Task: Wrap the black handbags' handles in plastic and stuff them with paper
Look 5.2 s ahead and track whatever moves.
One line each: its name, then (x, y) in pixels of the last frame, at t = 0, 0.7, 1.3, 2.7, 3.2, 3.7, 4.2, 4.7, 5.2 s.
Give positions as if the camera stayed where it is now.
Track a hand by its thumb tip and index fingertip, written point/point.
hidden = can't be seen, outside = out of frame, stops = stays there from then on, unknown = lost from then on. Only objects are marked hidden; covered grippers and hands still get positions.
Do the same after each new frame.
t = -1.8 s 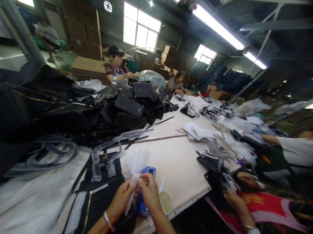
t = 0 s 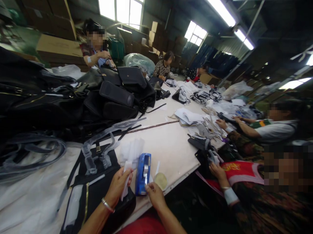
left hand: (137, 168)/(138, 172) (136, 168)/(137, 172) (137, 167)/(139, 171) (131, 168)/(134, 173) (137, 169)/(139, 178) (131, 173)/(138, 174) (135, 173)/(140, 175) stops
right hand: (153, 184)/(153, 188) (150, 196)/(151, 198) (150, 204)/(154, 208) (137, 162)/(134, 160) (133, 163)/(134, 166) unknown

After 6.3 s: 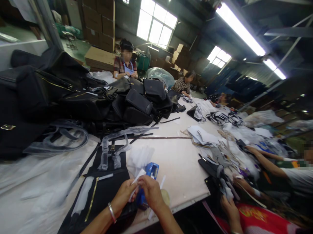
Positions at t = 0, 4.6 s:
black handbag with gold zipper: (139, 102) (144, 98)
right hand: (147, 181)/(142, 181) (161, 107)/(163, 106)

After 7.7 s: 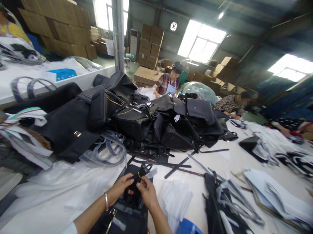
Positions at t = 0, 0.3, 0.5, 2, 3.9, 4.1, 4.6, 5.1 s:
black handbag with gold zipper: (128, 209) (132, 203) (134, 201) (135, 184) outside outside outside outside
left hand: (142, 179)/(143, 180) (145, 177)/(146, 173) (151, 179)/(151, 175) (146, 171)/(141, 181) outside outside (107, 214)/(108, 210) outside
right hand: (143, 182)/(143, 179) (149, 176)/(151, 178) (152, 176)/(151, 177) (175, 160)/(175, 161) unknown

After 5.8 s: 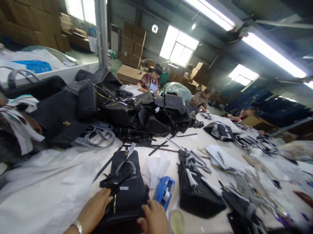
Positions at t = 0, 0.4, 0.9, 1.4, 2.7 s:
black handbag with gold zipper: (125, 189) (121, 188) (120, 181) (120, 184) (114, 197)
left hand: (116, 196)/(118, 196) (123, 203)/(124, 206) (114, 194)/(114, 196) (83, 217)/(82, 233) (67, 197)/(71, 190)
right hand: (148, 221)/(145, 206) (136, 175)/(128, 180) (141, 168)/(139, 172) (144, 168)/(145, 172) (87, 195)/(87, 201)

